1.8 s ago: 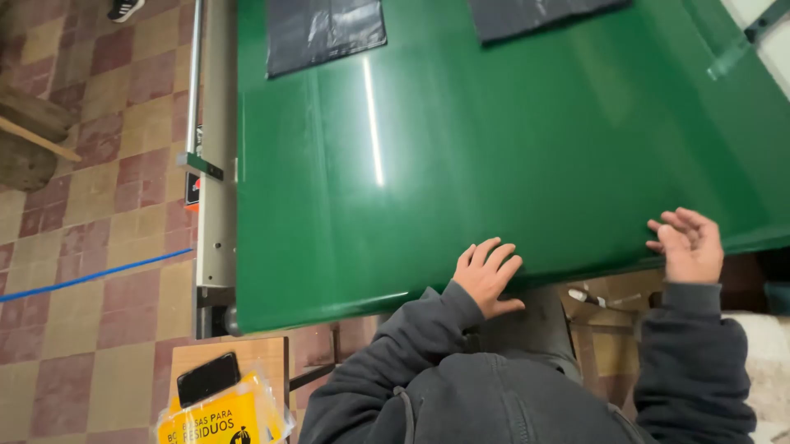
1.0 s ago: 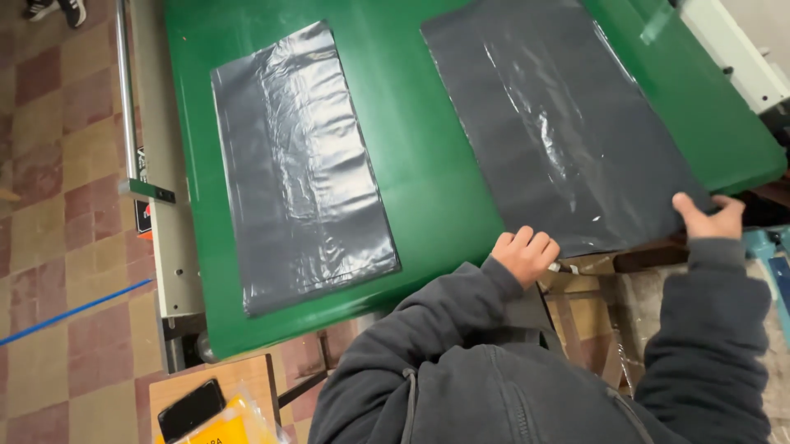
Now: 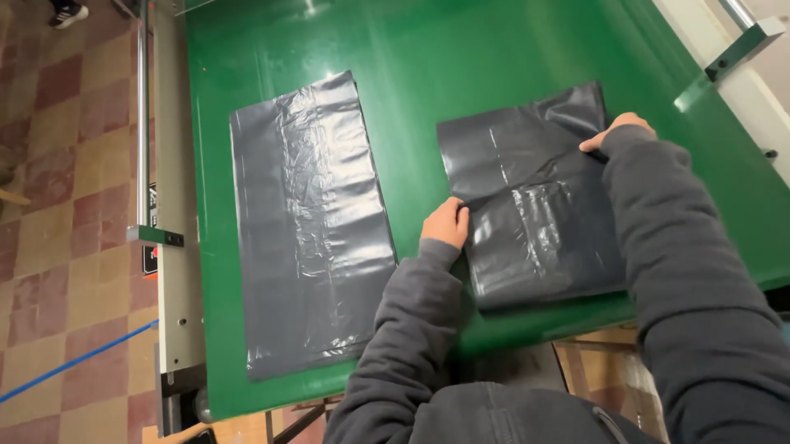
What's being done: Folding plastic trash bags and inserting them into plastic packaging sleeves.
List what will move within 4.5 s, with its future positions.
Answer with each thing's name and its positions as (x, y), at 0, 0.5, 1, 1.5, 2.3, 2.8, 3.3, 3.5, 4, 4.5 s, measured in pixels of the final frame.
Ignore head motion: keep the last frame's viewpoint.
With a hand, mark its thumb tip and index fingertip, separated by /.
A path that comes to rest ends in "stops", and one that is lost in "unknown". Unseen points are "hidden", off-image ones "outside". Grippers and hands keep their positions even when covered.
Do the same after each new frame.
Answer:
stack of black trash bags: (533, 197) (572, 237) (602, 264) (579, 274) (605, 280) (572, 321) stops
stack of black trash bags: (311, 224) (311, 224) (311, 224) (311, 224) (311, 224) (332, 222) (339, 239) (370, 277) (400, 261) (393, 252)
left hand: (467, 208)/(462, 205) (471, 207)/(458, 209) (542, 218)/(531, 188) (503, 314)/(499, 257) (551, 249)/(535, 241) (404, 344)/(378, 285) (367, 341)/(365, 320) (327, 361)/(325, 348) (332, 265)/(328, 260) (341, 259)/(335, 261)
right hand: (585, 145)/(631, 124) (660, 192)/(654, 186) (652, 219)/(635, 207) (572, 270)/(594, 239) (629, 296)/(641, 292) (434, 315)/(431, 268) (430, 322)/(418, 312) (493, 344)/(488, 328) (440, 176)/(446, 139) (434, 180)/(434, 164)

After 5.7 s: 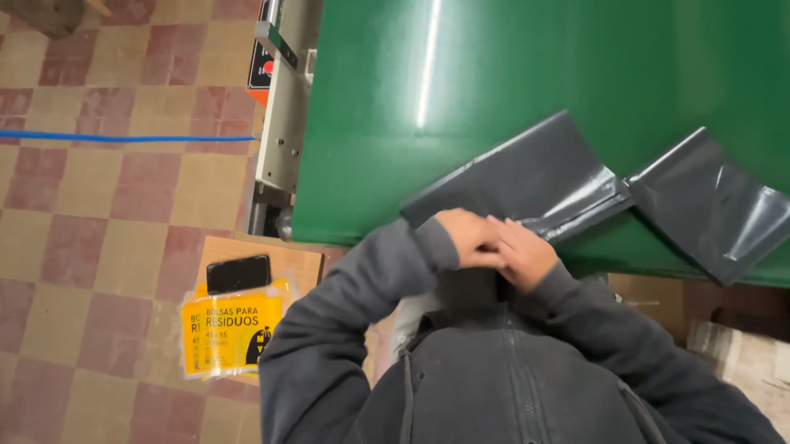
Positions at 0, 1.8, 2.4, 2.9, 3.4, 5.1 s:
stack of black trash bags: (525, 185) hidden (573, 216) (501, 219) (514, 195) hidden
yellow printed packaging sleeve: (237, 331) (234, 288) (471, 85) (472, 86) (461, 87) hidden
yellow printed packaging sleeve: hidden (217, 299) (217, 299) (217, 299) (217, 299) (211, 253)
left hand: (499, 252)/(495, 240) (242, 266)/(248, 263) (498, 151)/(492, 146) (519, 160)/(520, 131) (497, 150)/(512, 125) (262, 248)/(245, 246)

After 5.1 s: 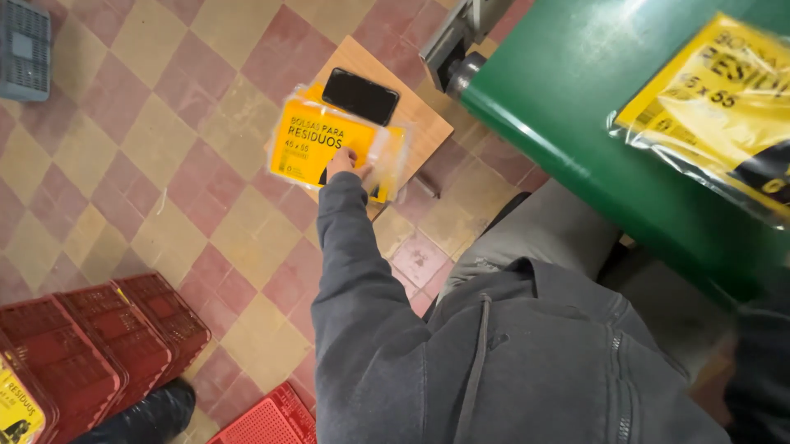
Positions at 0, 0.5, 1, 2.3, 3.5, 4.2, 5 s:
yellow printed packaging sleeve: hidden (727, 129) outside stops
yellow printed packaging sleeve: (323, 148) (305, 195) (760, 187) outside outside outside outside
left hand: (366, 165)/(352, 155) (314, 177)/(315, 184) (680, 217)/(691, 208) outside outside outside outside

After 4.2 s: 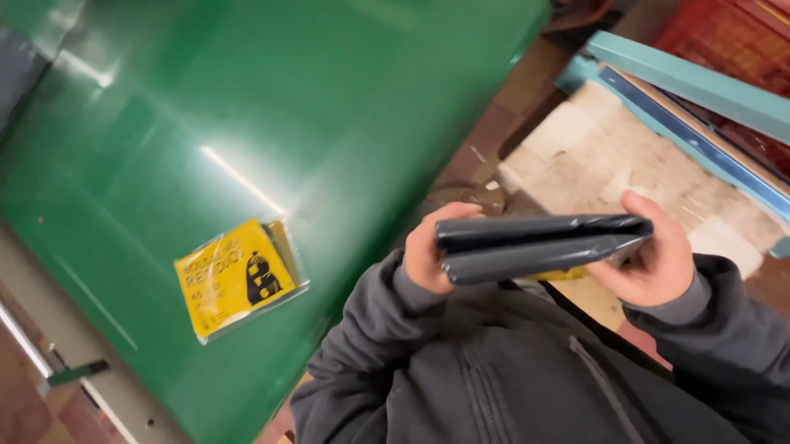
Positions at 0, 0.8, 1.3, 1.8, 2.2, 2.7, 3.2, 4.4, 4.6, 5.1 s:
stack of black trash bags: (541, 241) (627, 228) hidden hidden hidden hidden hidden hidden hidden hidden
yellow printed packaging sleeve: (237, 279) (237, 279) (237, 279) (237, 279) (237, 279) (237, 279) (268, 295) (720, 262) (734, 246) (781, 228)
yellow printed packaging sleeve: (543, 257) (671, 212) (643, 196) (660, 173) (654, 170) (670, 216) (670, 216) (650, 162) (646, 160) (659, 159)
left hand: (492, 257)/(491, 219) (569, 226)/(567, 212) (602, 146)/(599, 144) (624, 114)/(605, 116) (605, 121)/(593, 108) (395, 195)/(388, 184) (268, 252)/(267, 242) (712, 178)/(724, 150) (683, 191)/(720, 143) (682, 193)/(706, 135)
right hand: (591, 264)/(614, 199) (644, 273)/(644, 260) (697, 188)/(721, 185) (714, 171)/(744, 166) (706, 167)/(731, 164) unknown

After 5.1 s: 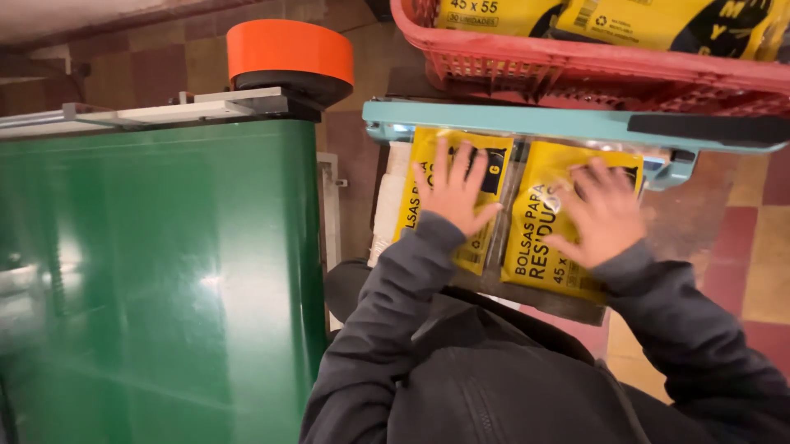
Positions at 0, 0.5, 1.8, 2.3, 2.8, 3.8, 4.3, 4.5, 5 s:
yellow printed packaging sleeve: (570, 220) (560, 220) (538, 245) (529, 245) (515, 257) (515, 257) (515, 257) (536, 234) (568, 229)
yellow printed packaging sleeve: (454, 197) (455, 199) (437, 202) (437, 202) (438, 199) (438, 205) (452, 178) (464, 173) (450, 201)
turquoise heat sealer arm: (574, 123) (574, 123) (507, 141) (494, 143) (491, 142) (501, 138) (497, 136) (531, 123) (531, 123)
left hand: (499, 205)/(484, 150) (499, 202)/(477, 147) (553, 295)/(562, 239) (524, 335)/(543, 294) (472, 221)/(437, 177) (438, 276)/(395, 241) (441, 186)/(390, 159) (445, 179)/(402, 158) (428, 202)/(415, 187)
right hand: (550, 223)/(575, 175) (513, 241)/(524, 176) (575, 146)/(584, 116) (566, 149)/(574, 119) (570, 151)/(581, 123) (591, 140)/(601, 128) (575, 138)/(579, 122) (595, 194)/(611, 187) (605, 207)/(595, 191)

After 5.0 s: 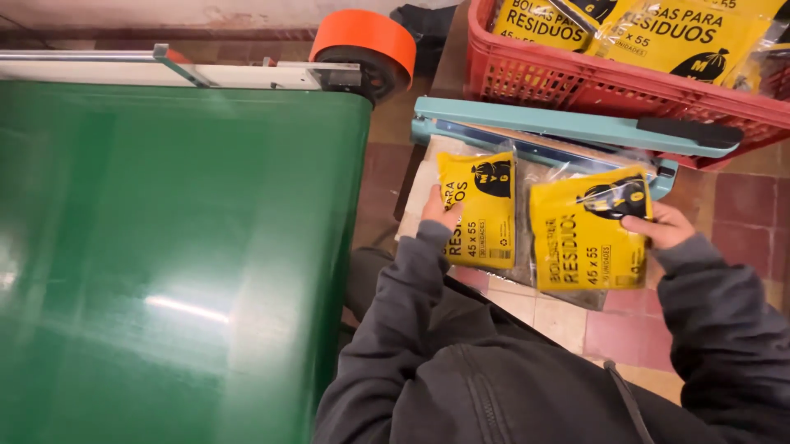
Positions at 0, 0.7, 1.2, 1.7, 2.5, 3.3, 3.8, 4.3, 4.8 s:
yellow printed packaging sleeve: (590, 232) (552, 174) hidden hidden hidden hidden hidden hidden hidden
yellow printed packaging sleeve: (479, 210) (496, 125) hidden hidden hidden hidden hidden hidden hidden
stack of black trash bags: hidden hidden hidden hidden (266, 227) (281, 259) (285, 256) (296, 264) (321, 223)
left hand: (464, 203)/(453, 189) (486, 212)/(446, 159) (332, 356)/(304, 345) (363, 417)/(339, 411) (371, 318)/(333, 290) (263, 312)/(261, 318) (261, 318)/(265, 322) (269, 318)/(255, 326) (290, 239)/(258, 230)
right hand: (619, 221)/(610, 210) (594, 160)/(593, 142) (527, 99)/(523, 112) (416, 275)/(411, 271) (448, 257)/(437, 243) (317, 189)/(321, 166) (281, 192)/(295, 166) (327, 198)/(304, 203) (388, 172)/(373, 184)

